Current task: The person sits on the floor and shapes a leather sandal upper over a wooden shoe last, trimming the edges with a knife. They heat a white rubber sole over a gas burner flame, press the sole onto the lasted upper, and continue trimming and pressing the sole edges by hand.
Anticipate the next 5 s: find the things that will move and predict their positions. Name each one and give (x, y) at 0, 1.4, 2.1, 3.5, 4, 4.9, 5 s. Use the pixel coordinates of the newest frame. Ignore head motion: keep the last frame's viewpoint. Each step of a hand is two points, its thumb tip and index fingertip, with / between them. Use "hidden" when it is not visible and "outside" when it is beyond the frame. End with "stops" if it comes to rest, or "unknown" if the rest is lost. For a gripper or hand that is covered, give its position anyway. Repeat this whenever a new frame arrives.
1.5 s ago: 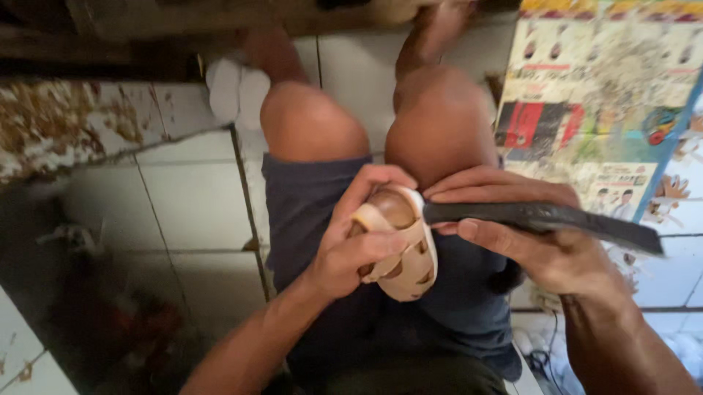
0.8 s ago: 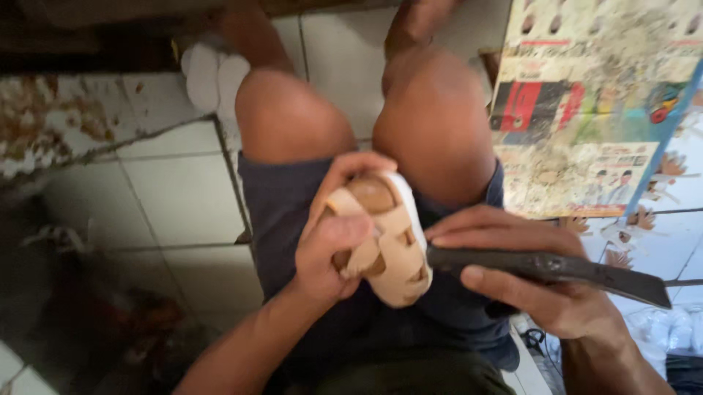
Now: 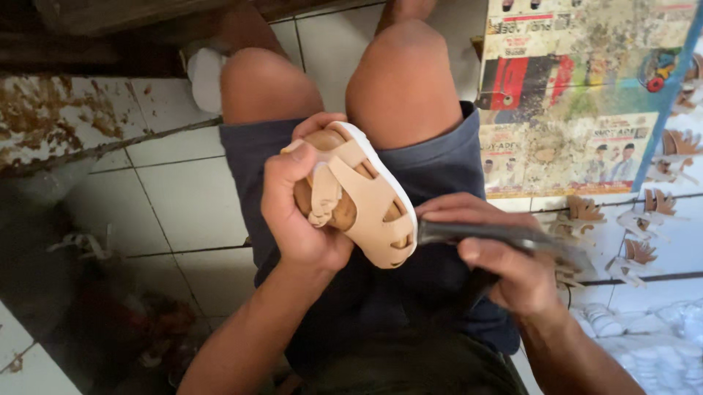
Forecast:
beige sandal with white sole on a last: (357, 195) (375, 232) (372, 219) (365, 208) (367, 214) (376, 207) (381, 207)
black cobbler's hammer: (503, 241) (529, 167) (512, 253) (516, 236) (512, 212) (533, 170) (537, 173)
left hand: (300, 156)/(334, 120) (389, 221)/(391, 191) (366, 185)/(380, 172) (367, 188)/(374, 167) (368, 193)/(376, 170) (400, 222)/(387, 184) (405, 228)/(390, 190)
right hand: (468, 256)/(433, 222) (462, 204)/(429, 186) (446, 252)/(426, 224) (441, 240)/(426, 216) (448, 223)/(427, 195) (462, 201)/(432, 173) (469, 203)/(438, 175)

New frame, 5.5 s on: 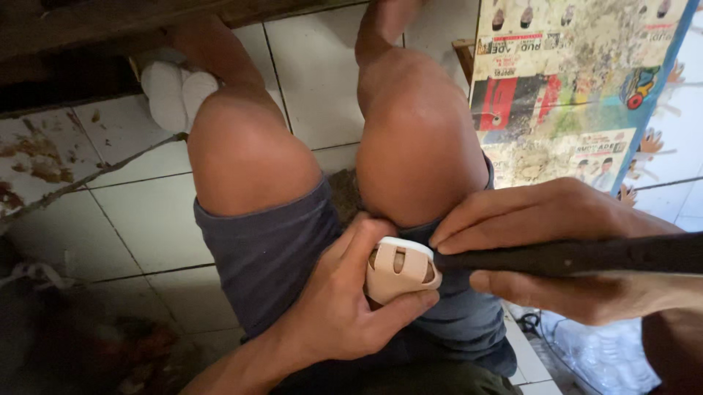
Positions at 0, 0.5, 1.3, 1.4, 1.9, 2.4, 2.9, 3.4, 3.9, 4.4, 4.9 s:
beige sandal with white sole on a last: (402, 272) (413, 276) (288, 268) (306, 252) outside outside outside (403, 337) (359, 251) (357, 249) (363, 249)
black cobbler's hammer: (582, 258) (572, 190) (576, 296) (587, 349) outside outside outside outside (540, 276) (532, 237) (534, 241)
left hand: (431, 298)/(400, 248) (434, 299)/(407, 242) (344, 368)/(155, 117) (344, 325)/(156, 140) outside/(66, 354) outside outside/(276, 386) (452, 393)/(357, 256) (344, 249)/(346, 172) (364, 264)/(372, 188) (370, 257)/(377, 184)
right hand: (492, 277)/(454, 251) (484, 261)/(447, 241) (567, 280)/(493, 222) (569, 336)/(490, 249) outside/(521, 335) outside outside (532, 366)/(497, 316) (460, 273)/(440, 247) (448, 263)/(421, 240) (452, 263)/(423, 238)

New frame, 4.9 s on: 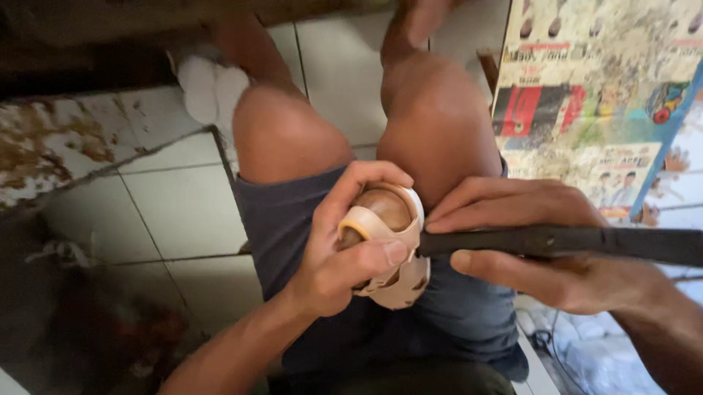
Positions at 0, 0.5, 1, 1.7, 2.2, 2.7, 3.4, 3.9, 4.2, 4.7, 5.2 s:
beige sandal with white sole on a last: (387, 241) (386, 242) (410, 274) (479, 280) (482, 346) (467, 372) (397, 183) (394, 218) (414, 241) (366, 312) (379, 300)
black cobbler's hammer: (555, 242) (557, 233) (585, 153) (559, 157) stops
left hand: (394, 249)/(402, 182) (399, 270)/(406, 200) (442, 356)/(414, 191) (528, 366)/(489, 210) outside/(529, 327) outside/(507, 352) (405, 208)/(386, 146) (388, 228)/(387, 171) (415, 302)/(413, 214) (339, 373)/(338, 222) (359, 360)/(330, 209)
right hand: (471, 261)/(444, 236) (471, 248)/(446, 220) (545, 150)/(534, 140) (476, 323)/(537, 273) outside/(490, 244) outside/(457, 280) (408, 200)/(437, 74) (405, 220)/(404, 141) (421, 259)/(412, 193) (456, 308)/(406, 215) (462, 340)/(398, 235)

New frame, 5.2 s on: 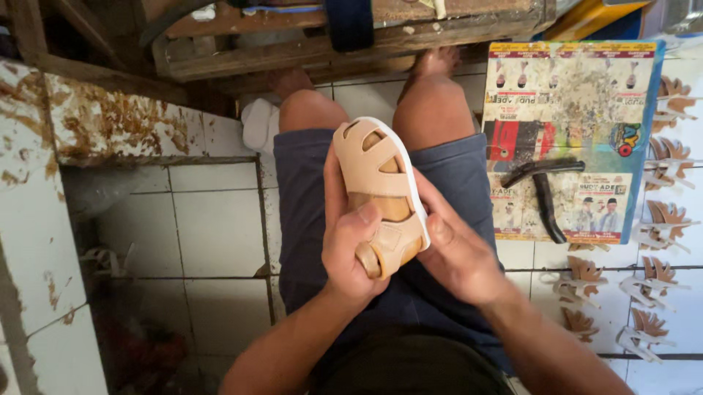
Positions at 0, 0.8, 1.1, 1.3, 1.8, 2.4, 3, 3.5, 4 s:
beige sandal with white sole on a last: (380, 195) (404, 215) (402, 207) (476, 160) (565, 113) (561, 113) (570, 75) (406, 165) (357, 190)
left hand: (363, 213)/(352, 132) (423, 230)/(400, 162) (407, 199)/(392, 147) (401, 179)/(385, 120) (379, 166)/(387, 142) (387, 169)/(393, 148) (474, 157)/(459, 97) (408, 196)/(373, 108) (359, 225)/(311, 150)
right hand: (436, 216)/(397, 170) (419, 278)/(420, 191) (435, 266)/(420, 196) (532, 198)/(500, 171) (578, 129)/(583, 127) (558, 125)/(552, 132) (580, 134)/(550, 111) (489, 192)/(445, 136) (401, 217)/(368, 171)

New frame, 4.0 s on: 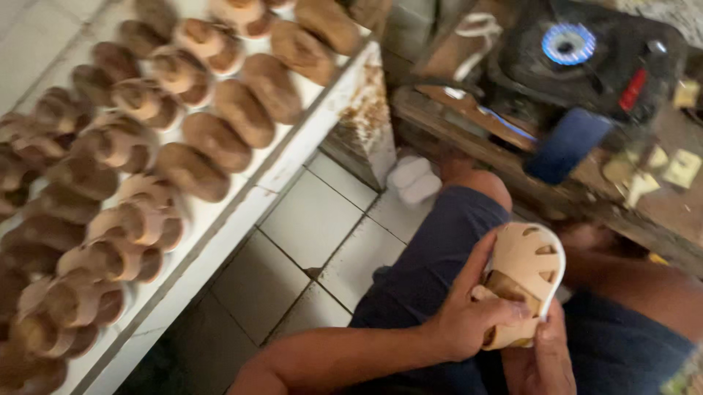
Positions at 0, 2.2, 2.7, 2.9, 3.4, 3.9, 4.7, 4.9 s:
beige sandal upper on a wooden last: hidden (12, 73) (394, 231) (483, 267) (650, 206) (688, 213) (650, 211) (657, 210)
white rubber sole: hidden hidden hidden hidden hidden (411, 183) (567, 193) (586, 200)
left hand: (516, 308)/(509, 231) (61, 90)/(6, 65) (380, 235)/(390, 175) (453, 222)/(478, 223) (430, 190)/(425, 189) (414, 173)/(418, 177) (604, 226)/(595, 186) (608, 220)/(605, 180)

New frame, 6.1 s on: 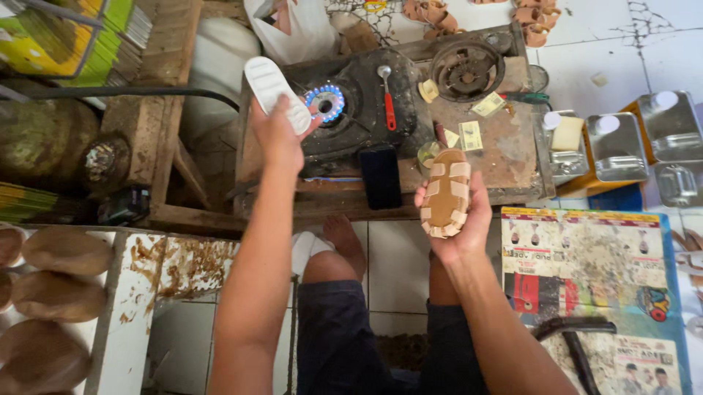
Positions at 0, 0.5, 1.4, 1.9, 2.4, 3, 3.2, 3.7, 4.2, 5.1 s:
beige sandal upper on a wooden last: (446, 194) (448, 192) (424, 180) (300, 65) (306, 73) (417, 173) (444, 263) (393, 319) (388, 319) outside
white rubber sole: (277, 95) (299, 80) (294, 101) (361, 232) (364, 224) (360, 224) (359, 250) (352, 307) (356, 310) (332, 362)
left hand: (284, 94)/(281, 85) (314, 89)/(266, 51) (298, 117)/(257, 79) (353, 210)/(367, 200) (353, 200)/(368, 190) (333, 206)/(348, 187) (319, 234)/(347, 208) (330, 309)/(352, 265) (339, 308)/(360, 274) (305, 391)/(329, 349)
right hand: (480, 173)/(443, 164) (477, 170)/(444, 162) (437, 154)/(418, 149) (292, 69)/(309, 58) (296, 79)/(310, 64) (439, 144)/(403, 145) (480, 241)/(432, 224) (380, 355)/(416, 298) (374, 348)/(405, 296) outside/(370, 387)

